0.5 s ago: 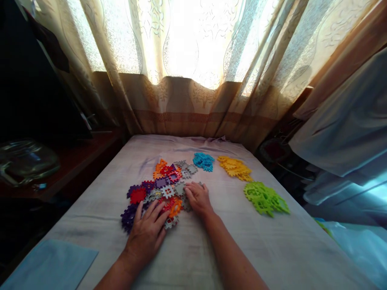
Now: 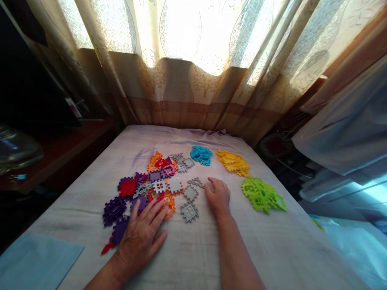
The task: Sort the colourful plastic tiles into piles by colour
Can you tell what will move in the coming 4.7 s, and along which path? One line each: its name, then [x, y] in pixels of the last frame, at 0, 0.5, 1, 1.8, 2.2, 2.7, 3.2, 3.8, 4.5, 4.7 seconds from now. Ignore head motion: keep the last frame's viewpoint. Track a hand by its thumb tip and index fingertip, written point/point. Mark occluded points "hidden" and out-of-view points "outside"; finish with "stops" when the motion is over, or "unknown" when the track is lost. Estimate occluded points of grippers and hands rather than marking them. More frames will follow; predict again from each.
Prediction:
grey triangular tile: [196, 183] [203, 180] stops
solid grey square tile: [190, 193] [190, 193] [189, 192] [205, 187] [213, 183] stops
grey window tile: [189, 212] [189, 212] [189, 212] [189, 212] [189, 212] [191, 215] [193, 198] [208, 179] stops
right hand: [208, 185]/[207, 180] [209, 185]/[209, 182] [190, 196]/[190, 187] [210, 184]/[208, 184] [222, 182]/[221, 182] [198, 212]/[196, 210] [200, 193]/[197, 195] [215, 181]/[211, 180] [173, 195]/[173, 185] [175, 193]/[175, 184]

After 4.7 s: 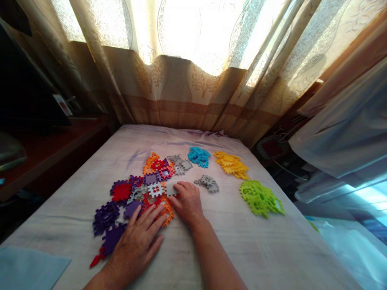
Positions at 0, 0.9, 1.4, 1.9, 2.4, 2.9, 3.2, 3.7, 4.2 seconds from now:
solid light grey square tile: [171, 190] [197, 180] [197, 181] [197, 181] [197, 181] hidden hidden hidden hidden
light grey four-pane tile: [155, 189] [155, 189] [155, 189] [158, 196] [160, 196] [186, 187] [202, 186] [198, 184] hidden
left hand: [160, 234]/[168, 216] [158, 234]/[168, 216] [158, 234]/[168, 216] [156, 229]/[162, 221] [157, 231]/[163, 221] [157, 230]/[163, 221] [157, 231]/[163, 221] [145, 217]/[151, 206] [130, 204]/[131, 200]
right hand: [171, 196]/[172, 187] [199, 184]/[200, 179] [172, 195]/[164, 187] [166, 203]/[163, 198] [165, 205]/[162, 197] [188, 192]/[187, 184] [205, 192]/[203, 184] [197, 184]/[193, 185] [188, 187]/[184, 188]

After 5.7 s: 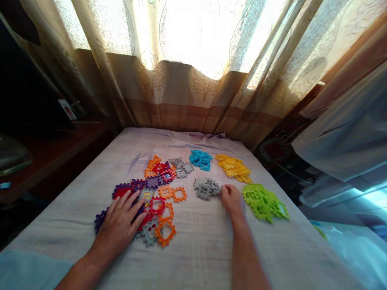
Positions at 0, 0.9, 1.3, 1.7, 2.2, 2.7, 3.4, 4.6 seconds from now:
grey window tile: [147, 196] [146, 198] [148, 199] [173, 195] [210, 191] hidden hidden hidden
solid grey square tile: [188, 168] [188, 168] [188, 168] [188, 168] [188, 168] hidden hidden [188, 187]
grey window tile: [181, 173] [181, 173] [181, 173] [181, 173] [181, 173] [177, 168] [169, 185] [179, 191]
left hand: [143, 215]/[145, 200] [140, 210]/[138, 208] [142, 210]/[142, 211] [143, 213]/[144, 194] [145, 217]/[148, 200] [148, 216]/[150, 207] [137, 209]/[142, 202] unknown
right hand: [223, 186]/[219, 189] [225, 180]/[221, 184] [169, 200]/[162, 186] [180, 195]/[177, 190] [218, 188]/[215, 186] [177, 166]/[175, 160] [170, 182]/[168, 182] [192, 193]/[186, 188]

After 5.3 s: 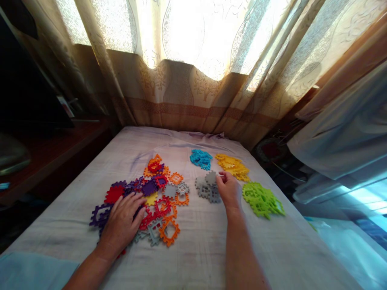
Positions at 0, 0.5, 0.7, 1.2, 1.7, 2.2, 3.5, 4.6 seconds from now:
grey window tile: [182, 189] [182, 189] [182, 190] [181, 188] [214, 177] [212, 182] hidden hidden
solid grey square tile: [171, 190] [171, 190] [171, 190] [171, 190] [171, 190] [171, 190] [208, 179] [215, 175]
right hand: [218, 176]/[217, 174] [212, 176]/[210, 175] [186, 186]/[185, 184] [184, 191]/[183, 191] [222, 177]/[218, 175] [223, 177]/[220, 175] [215, 177]/[212, 174] [204, 183]/[203, 179]

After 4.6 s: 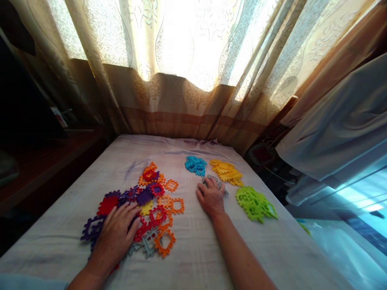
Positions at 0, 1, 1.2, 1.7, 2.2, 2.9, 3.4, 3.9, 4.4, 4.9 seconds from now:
red square frame tile: hidden hidden hidden hidden hidden [160, 224] [159, 220] [195, 218] [199, 229] [200, 242]
heap of mixed-colour tiles: [136, 212] [136, 216] [139, 215] [142, 211] [142, 213] [139, 221] stops
left hand: [138, 219]/[141, 210] [98, 238]/[98, 224] [120, 235]/[117, 220] [130, 191]/[127, 181] [161, 188]/[159, 177] [130, 255]/[137, 243] [84, 239]/[93, 227] [91, 239]/[103, 224] [94, 239]/[105, 225] [94, 239]/[105, 225]
right hand: [199, 189]/[198, 185] [171, 250]/[168, 233] [168, 256]/[166, 240] [168, 260]/[165, 244] [171, 255]/[168, 244] [173, 258]/[172, 240] [164, 229]/[161, 225] [196, 221]/[195, 221] [203, 230]/[201, 231] [157, 244]/[155, 237]

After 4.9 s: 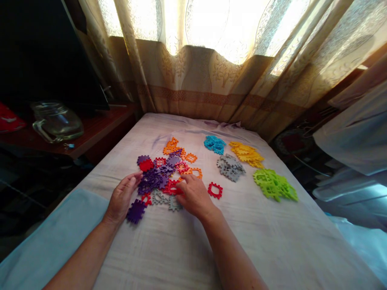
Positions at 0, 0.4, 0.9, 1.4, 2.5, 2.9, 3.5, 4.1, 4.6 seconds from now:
red round-hole tile: [174, 187] [186, 183] [215, 188] stops
red cut-out tile: hidden [175, 188] [175, 188] [175, 188] [174, 189] [202, 180] [213, 187] [225, 194] [225, 194]
red cut-out tile: hidden hidden hidden hidden hidden [167, 184] [167, 184] [169, 185] [213, 185]
right hand: [178, 195]/[176, 190] [187, 189]/[186, 188] [221, 196]/[219, 194] [178, 190]/[177, 186] [178, 194]/[177, 187] [201, 185]/[204, 177] [209, 178]/[206, 175] [165, 189]/[171, 181] [214, 190]/[217, 183]

